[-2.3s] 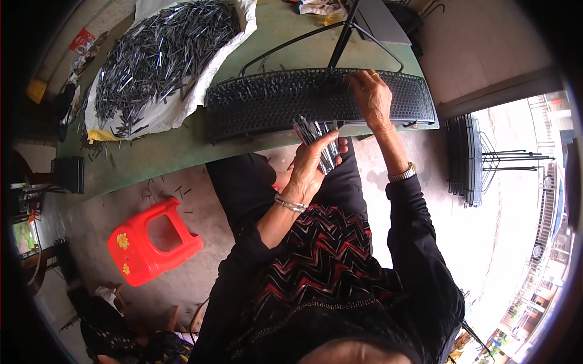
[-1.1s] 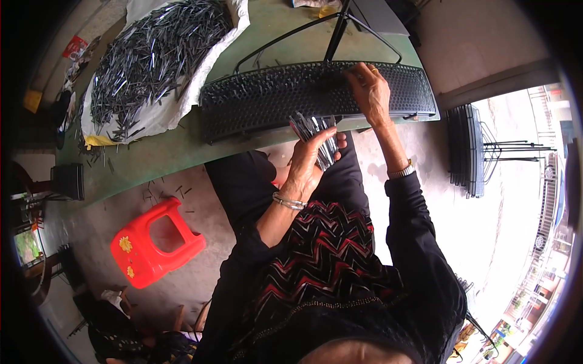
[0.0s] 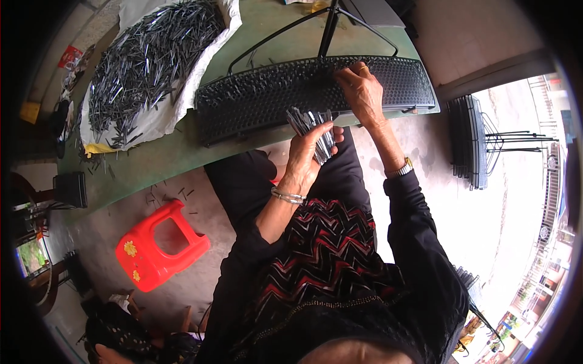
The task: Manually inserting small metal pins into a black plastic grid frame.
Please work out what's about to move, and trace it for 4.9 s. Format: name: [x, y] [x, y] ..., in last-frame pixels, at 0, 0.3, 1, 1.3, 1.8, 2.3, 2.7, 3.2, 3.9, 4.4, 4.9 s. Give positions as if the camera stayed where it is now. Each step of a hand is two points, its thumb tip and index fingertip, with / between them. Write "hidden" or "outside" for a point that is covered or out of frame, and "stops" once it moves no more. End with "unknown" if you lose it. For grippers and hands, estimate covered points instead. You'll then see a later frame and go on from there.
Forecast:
left hand: [329, 123]/[329, 122] [329, 123]/[330, 121] [336, 123]/[337, 121] stops
right hand: [338, 78]/[337, 71] [337, 112]/[338, 110] [348, 110]/[346, 110] [369, 69]/[369, 68] [358, 68]/[358, 64] [356, 68]/[354, 62] [351, 84]/[351, 78] [376, 74]/[375, 73] [355, 83]/[356, 79] [347, 115]/[346, 116] [377, 81]/[372, 81]

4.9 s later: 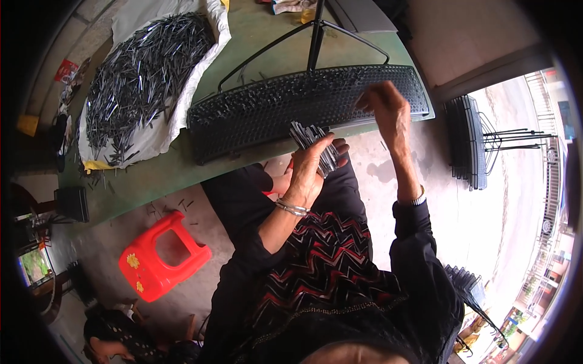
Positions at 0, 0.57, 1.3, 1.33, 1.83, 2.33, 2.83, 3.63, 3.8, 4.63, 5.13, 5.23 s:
right hand: [370, 92]/[365, 93] [371, 76]/[372, 73] [360, 91]/[360, 85] [356, 97]/[356, 90] [341, 131]/[341, 130] [373, 89]/[371, 89] [360, 84]/[362, 81] [339, 136]/[339, 134] [341, 134]/[341, 136] [372, 93]/[370, 93] [357, 85]/[357, 83] [355, 86]/[356, 82]

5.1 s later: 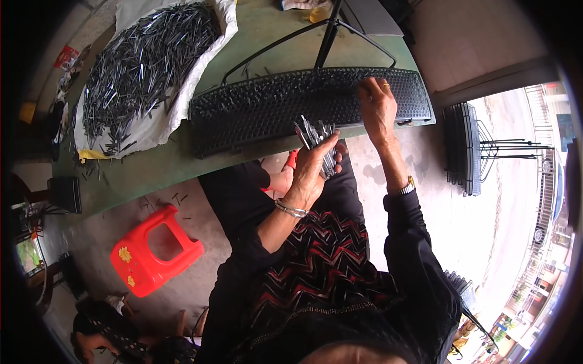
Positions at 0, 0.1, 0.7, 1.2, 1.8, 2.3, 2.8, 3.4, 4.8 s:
right hand: [363, 87]/[363, 85] [360, 88]/[361, 84] [345, 134]/[344, 133] [370, 87]/[371, 85] [361, 86]/[362, 84] [347, 115]/[346, 109] [342, 135]/[343, 138] [344, 131]/[342, 134] [351, 87]/[352, 82]

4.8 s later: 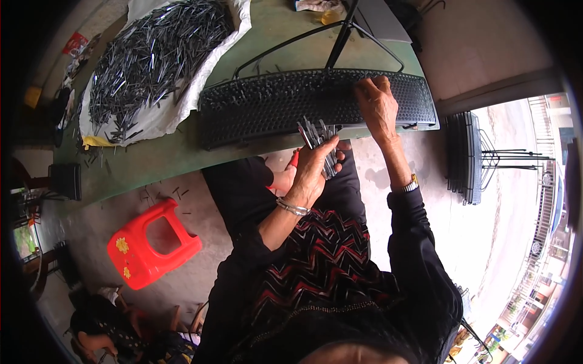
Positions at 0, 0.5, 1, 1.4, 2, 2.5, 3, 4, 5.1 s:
right hand: [359, 88]/[360, 84] [349, 132]/[349, 134] [348, 136]/[346, 137] [373, 99]/[372, 98] [368, 87]/[371, 86] [367, 86]/[368, 84] [359, 92]/[361, 89] [352, 88]/[354, 83] [357, 87]/[360, 87]

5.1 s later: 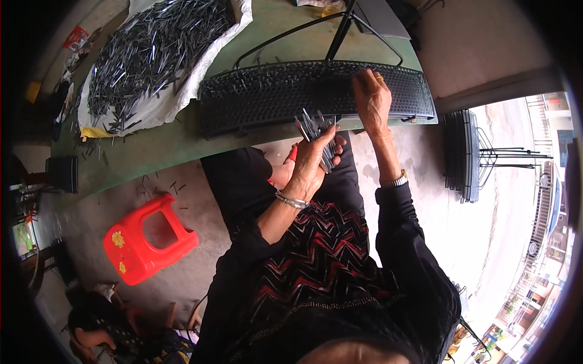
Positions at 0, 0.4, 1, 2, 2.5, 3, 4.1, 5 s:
bundle of small metal pins: [318, 138] [318, 139] [322, 138] [324, 139] [321, 139] [323, 139] [325, 136] [330, 130]
left hand: [332, 128]/[337, 130] [333, 128]/[337, 129] [338, 131]/[339, 130] [338, 129]/[342, 128] [336, 128]/[341, 129] [340, 130]/[343, 131] [342, 130]/[342, 130] [350, 124]/[350, 126]
right hand: [356, 79]/[359, 78] [357, 81]/[357, 79] [356, 97]/[360, 94] [373, 83]/[373, 81] [365, 84]/[363, 79] [361, 84]/[361, 78] [357, 119]/[356, 119] [375, 89]/[377, 86]

